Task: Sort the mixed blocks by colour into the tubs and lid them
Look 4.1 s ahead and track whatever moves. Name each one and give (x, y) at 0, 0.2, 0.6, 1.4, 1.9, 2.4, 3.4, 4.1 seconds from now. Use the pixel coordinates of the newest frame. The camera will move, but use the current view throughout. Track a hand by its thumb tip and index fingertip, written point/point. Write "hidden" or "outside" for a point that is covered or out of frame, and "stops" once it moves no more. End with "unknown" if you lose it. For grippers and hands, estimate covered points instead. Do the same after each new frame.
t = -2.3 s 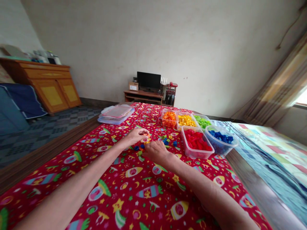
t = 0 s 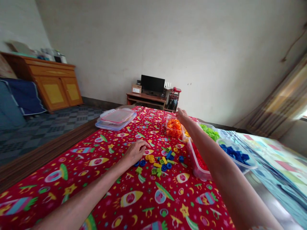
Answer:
bunch of yellow blocks: (153, 160) (153, 160) (153, 160) (154, 158) (152, 153) (151, 152) hidden hidden
left hand: (144, 147)/(149, 149) (145, 148)/(149, 149) (145, 148)/(149, 149) (151, 158)/(154, 156) (151, 154)/(154, 153) (151, 156)/(155, 157) (160, 145)/(162, 141) (156, 167)/(155, 169)

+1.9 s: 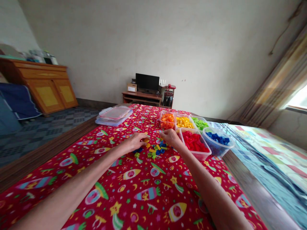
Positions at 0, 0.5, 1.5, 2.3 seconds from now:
left hand: (146, 143)/(149, 142) (147, 145)/(150, 145) (153, 133)/(155, 130) (150, 152)/(150, 155)
right hand: (160, 134)/(163, 141) (158, 147)/(157, 147) unknown

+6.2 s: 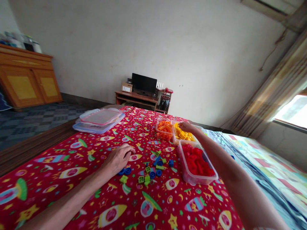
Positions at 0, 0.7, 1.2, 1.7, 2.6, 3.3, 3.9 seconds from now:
bunch of green blocks: (145, 178) (145, 178) (145, 178) (145, 178) (146, 176) (152, 177) (153, 179)
left hand: (130, 152)/(134, 154) (130, 152)/(135, 154) (130, 152)/(135, 154) (132, 154)/(134, 154) (140, 174)/(140, 175) (147, 177)/(149, 175) (152, 184)/(154, 184)

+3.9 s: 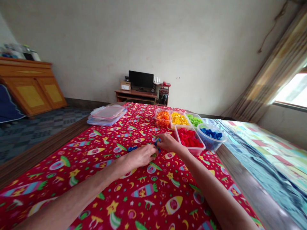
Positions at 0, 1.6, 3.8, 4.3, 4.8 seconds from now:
bunch of green blocks: (154, 154) (195, 117) hidden hidden hidden
small bunch of green blocks: (157, 137) (157, 137) hidden hidden (160, 130)
left hand: (153, 156)/(155, 157) (133, 136)/(135, 136) (133, 137)/(137, 138) stops
right hand: (158, 143)/(155, 141) (191, 112)/(194, 112) unknown

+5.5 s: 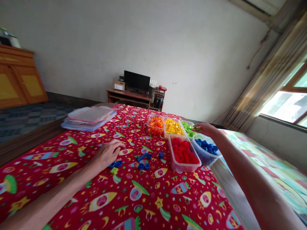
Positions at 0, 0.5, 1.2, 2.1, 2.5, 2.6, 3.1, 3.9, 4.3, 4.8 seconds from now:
bunch of blue blocks: (116, 164) (116, 164) (116, 164) (119, 164) (118, 167) (119, 166) (124, 166) (146, 155) (180, 134) hidden
left hand: (120, 147)/(124, 148) (120, 148)/(124, 149) (119, 150)/(122, 150) (115, 166)/(124, 160) (115, 166)/(124, 163) (114, 167)/(126, 164) (120, 169)/(129, 164) (143, 153)/(147, 146) (142, 153)/(145, 150) (143, 166)/(145, 165)
right hand: (193, 122)/(195, 124) (189, 115)/(193, 117) (157, 148)/(153, 149) (154, 152)/(154, 152) (150, 160)/(148, 156) (151, 161)/(148, 157) (148, 147)/(148, 149) (144, 142)/(142, 147) (177, 126)/(177, 128) (211, 131)/(208, 137)

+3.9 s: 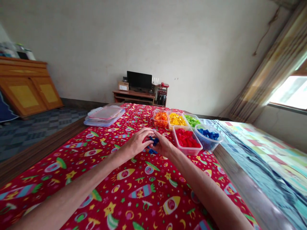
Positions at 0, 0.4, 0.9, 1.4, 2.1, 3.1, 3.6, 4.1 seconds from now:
bunch of blue blocks: (154, 141) (182, 122) hidden hidden hidden hidden hidden hidden
small bunch of blue blocks: (153, 151) (153, 151) (153, 151) (144, 142) (146, 143) (169, 130) hidden hidden
single green block: (131, 155) (131, 155) (131, 155) (131, 155) (131, 155) (136, 146) (139, 142) hidden
left hand: (151, 140)/(154, 134) (150, 140)/(153, 138) (152, 152)/(154, 151) (146, 145)/(147, 144) (149, 138)/(148, 136) (134, 161)/(137, 157) (141, 148)/(144, 144) (148, 144)/(147, 141)
right hand: (151, 131)/(150, 135) (179, 116)/(178, 118) (210, 119)/(208, 125) (162, 137)/(162, 138) (150, 139)/(147, 141) (168, 120)/(166, 131) (199, 114)/(199, 124) (189, 118)/(188, 124)

